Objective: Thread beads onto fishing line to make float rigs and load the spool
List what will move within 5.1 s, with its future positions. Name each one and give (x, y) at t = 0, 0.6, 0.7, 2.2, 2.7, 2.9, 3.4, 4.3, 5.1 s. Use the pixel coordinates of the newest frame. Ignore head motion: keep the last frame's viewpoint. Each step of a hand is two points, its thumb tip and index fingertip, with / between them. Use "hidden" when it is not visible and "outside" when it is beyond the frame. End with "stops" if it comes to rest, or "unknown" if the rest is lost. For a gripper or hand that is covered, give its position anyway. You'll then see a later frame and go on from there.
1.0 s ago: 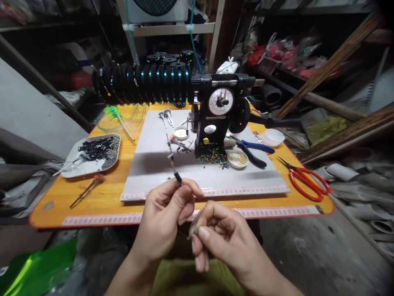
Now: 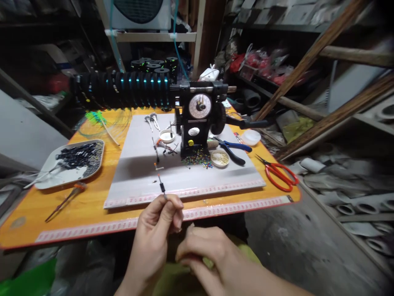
red-handled scissors: (279, 173) (282, 174) (284, 179) (237, 257) (259, 207) (267, 187) stops
fishing line with beads and black float seat: (162, 187) (159, 185) (157, 187) (150, 186) (147, 189) (146, 189) (148, 189) (152, 192) (135, 212)
left hand: (176, 199)/(179, 211) (178, 213)/(182, 217) (175, 214)/(181, 222) (156, 219)/(166, 228) (153, 238)/(168, 233) (153, 238)/(168, 226) (160, 222)/(149, 194) (167, 239)/(174, 247) (141, 205)/(154, 231)
right hand: (188, 261)/(179, 274) (277, 175)/(279, 163) (277, 180)/(282, 162) (224, 253)/(216, 224) (244, 174)/(237, 164) (149, 180)/(142, 168) (123, 176)/(125, 189) (136, 171)/(129, 190) (129, 151)/(141, 174)

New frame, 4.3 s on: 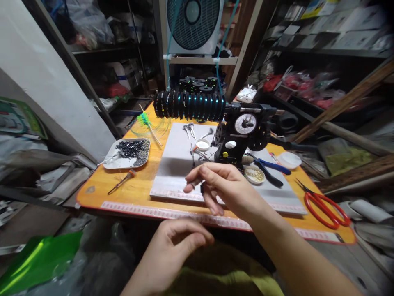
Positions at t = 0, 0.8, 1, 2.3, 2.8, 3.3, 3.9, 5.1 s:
fishing line with beads and black float seat: (202, 188) (193, 200) (193, 213) (197, 177) (193, 207) (193, 211) (191, 218) (192, 189)
left hand: (209, 233)/(212, 243) (194, 196)/(206, 219) (193, 206)/(208, 230) (197, 174)/(204, 186) (191, 199)/(202, 220) (189, 211)/(199, 234) (188, 217)/(201, 240) (195, 177)/(199, 186)
right hand: (198, 167)/(188, 181) (195, 151)/(199, 170) (195, 150)/(202, 169) (202, 143)/(194, 166) (195, 146)/(208, 168) (196, 147)/(207, 168) (198, 146)/(210, 168) (196, 143)/(199, 165)

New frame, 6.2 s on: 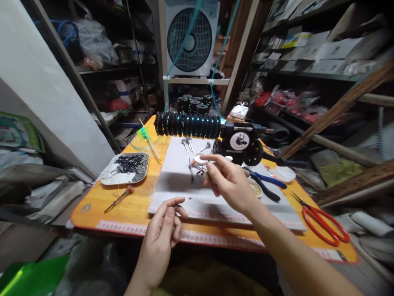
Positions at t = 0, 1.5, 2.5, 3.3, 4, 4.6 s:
fishing line with beads and black float seat: (190, 197) (204, 198) (201, 270) (195, 209) (202, 229) (197, 251)
left hand: (175, 205)/(182, 200) (198, 207)/(205, 193) (196, 254)/(214, 290) (190, 202)/(207, 205) (199, 229)/(210, 251) (197, 250)/(209, 277)
right hand: (206, 164)/(200, 161) (208, 177)/(206, 198) (203, 186)/(209, 206) (197, 189)/(183, 194) (198, 167)/(212, 190) (200, 168)/(211, 190)

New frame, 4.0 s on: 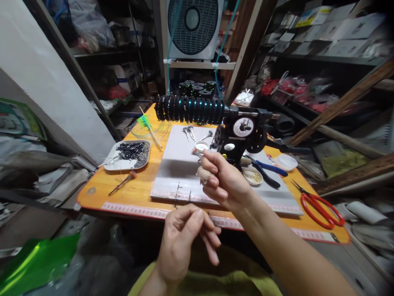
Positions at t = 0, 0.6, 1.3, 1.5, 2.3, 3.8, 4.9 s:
fishing line with beads and black float seat: (202, 209) (197, 229) (198, 232) (198, 237) (189, 218) (187, 204) (200, 211)
left hand: (199, 209)/(209, 229) (197, 228)/(208, 251) (195, 236)/(209, 252) (193, 239)/(207, 256) (188, 226)/(189, 210) (184, 212)/(184, 197) (203, 217)/(208, 236)
right hand: (200, 151)/(213, 174) (202, 153)/(212, 174) (205, 152)/(215, 175) (204, 152)/(215, 175) (206, 157)/(194, 168) (193, 155)/(189, 162) (201, 149)/(207, 166)

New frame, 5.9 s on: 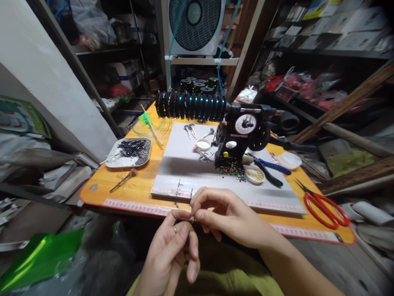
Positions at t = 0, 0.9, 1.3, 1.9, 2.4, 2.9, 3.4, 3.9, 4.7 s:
fishing line with beads and black float seat: (191, 219) (180, 212) (195, 200) (205, 250) (204, 277) (204, 218) (208, 225) (202, 257) (204, 257)
left hand: (187, 222)/(192, 221) (179, 217)/(178, 214) (190, 214)/(191, 197) (199, 246)/(209, 279) (203, 254)/(219, 290) (195, 222)/(210, 209) (208, 227)/(218, 255) (199, 245)/(217, 274) (196, 258)/outside
right hand: (194, 215)/(195, 218) (199, 177)/(197, 166) (202, 181)/(201, 200) (209, 182)/(217, 204) (211, 184)/(219, 203) (207, 189)/(196, 200) (213, 182)/(220, 208) (212, 180)/(222, 204) (217, 178)/(225, 201)

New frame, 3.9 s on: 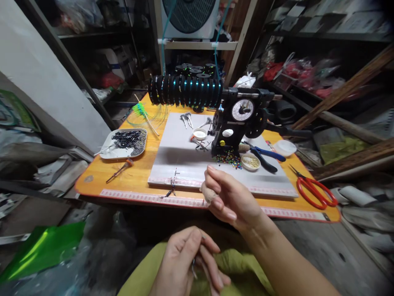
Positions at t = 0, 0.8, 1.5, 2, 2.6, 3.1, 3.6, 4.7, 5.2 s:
fishing line with beads and black float seat: (198, 238) (199, 238) (192, 246) (194, 247) (201, 202) (201, 204) (200, 235) (188, 244) (181, 219)
left hand: (195, 228)/(213, 253) (193, 240)/(204, 275) (190, 255)/(206, 246) unknown
right hand: (208, 166)/(217, 189) (212, 164)/(220, 187) (195, 232)/(196, 235) (196, 235)/(196, 236) (212, 192)/(205, 192) (201, 160)/(211, 183) (202, 157)/(213, 180) (193, 215)/(197, 224) (204, 179)/(196, 168)

